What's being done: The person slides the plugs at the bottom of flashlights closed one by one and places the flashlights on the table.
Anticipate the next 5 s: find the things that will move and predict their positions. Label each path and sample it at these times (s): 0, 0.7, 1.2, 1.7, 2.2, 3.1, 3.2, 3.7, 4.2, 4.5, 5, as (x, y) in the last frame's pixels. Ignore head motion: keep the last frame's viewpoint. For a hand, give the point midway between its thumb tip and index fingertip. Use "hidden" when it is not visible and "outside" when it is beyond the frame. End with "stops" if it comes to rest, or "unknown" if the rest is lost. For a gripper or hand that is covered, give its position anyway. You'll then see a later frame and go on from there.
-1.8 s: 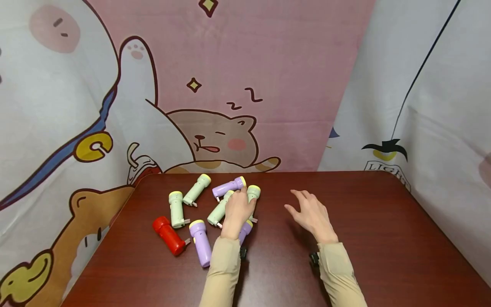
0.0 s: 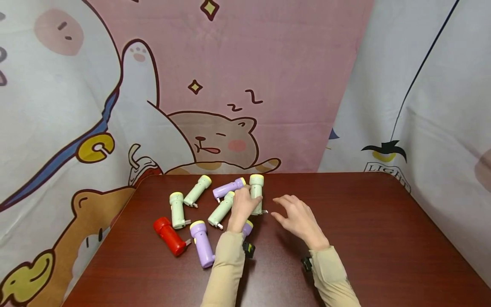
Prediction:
pale green flashlight: (257, 194) (261, 192) (261, 192) (263, 194) (264, 193) (266, 193) (266, 193) (269, 193) (272, 194) (275, 194) (286, 195)
left hand: (259, 195) (263, 191) (263, 191) (265, 193) (267, 193) (268, 192) (269, 193) (271, 193) (274, 194) (278, 194) (289, 195)
right hand: (275, 208) (270, 209) (272, 209) (272, 209) (273, 209) (274, 209) (274, 209) (277, 210) (280, 211) (284, 211) (313, 203)

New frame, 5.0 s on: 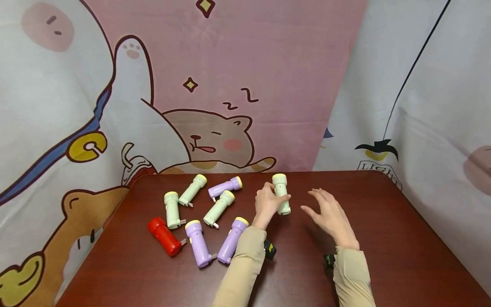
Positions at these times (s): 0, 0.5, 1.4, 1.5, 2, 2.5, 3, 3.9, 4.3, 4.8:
pale green flashlight: (282, 194) (289, 198) (292, 202) stops
purple flashlight: (232, 240) (232, 240) (232, 240) (232, 240) (232, 240) (232, 240) (232, 240) (233, 241) (235, 235) (244, 217)
left hand: (285, 193) (292, 197) (295, 198) (294, 199) (283, 199) (252, 214) (239, 235) (237, 242) (239, 235) (245, 216)
right hand: (309, 201) (318, 202) (309, 203) (308, 201) (302, 197) (295, 201) stops

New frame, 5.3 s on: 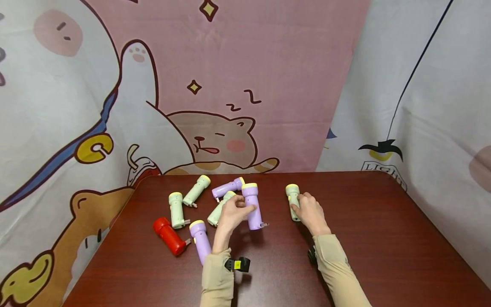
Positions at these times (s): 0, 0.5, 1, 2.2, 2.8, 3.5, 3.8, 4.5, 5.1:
right hand: (298, 203) (298, 202) (296, 199) (270, 213) stops

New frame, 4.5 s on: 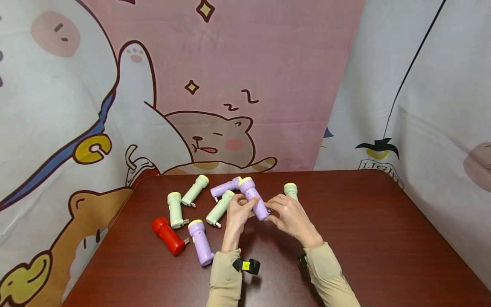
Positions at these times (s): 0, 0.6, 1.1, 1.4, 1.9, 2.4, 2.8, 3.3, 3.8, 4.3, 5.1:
purple flashlight: (254, 199) (254, 200) (254, 200) (254, 200) (254, 202) (259, 205) (268, 203) (275, 203) stops
left hand: (257, 198) (256, 198) (256, 198) (256, 198) (256, 201) (261, 205) (270, 203) (279, 201) (280, 200) (276, 199) (238, 197)
right hand: (268, 212) (267, 212) (267, 212) (267, 213) (276, 207) (295, 201) (295, 202) (295, 203) stops

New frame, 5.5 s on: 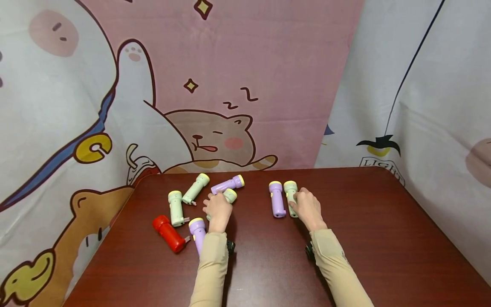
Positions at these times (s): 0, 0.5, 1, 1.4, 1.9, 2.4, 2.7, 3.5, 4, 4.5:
pale green flashlight: (224, 203) (224, 203) (224, 203) (223, 203) (223, 201) (226, 200) (230, 200) (236, 199) (243, 198) (246, 197)
left hand: (225, 201) (224, 206) (223, 206) (223, 207) (226, 201) (231, 198) (235, 198) (240, 196) (246, 193) (250, 192)
right hand: (295, 203) (295, 203) (295, 202) (295, 202) (295, 202) (294, 203) (295, 200) (280, 199) (262, 207) (257, 211)

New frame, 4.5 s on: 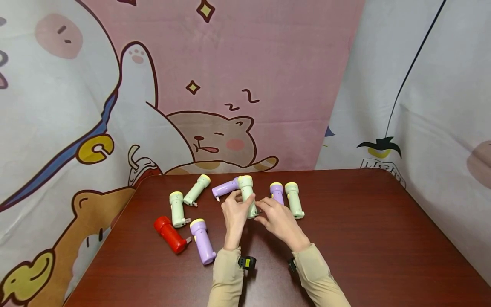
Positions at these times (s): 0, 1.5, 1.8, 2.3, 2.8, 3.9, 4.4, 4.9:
right hand: (258, 212) (258, 213) (259, 214) (259, 214) (260, 216) (261, 217) (261, 217) (284, 200)

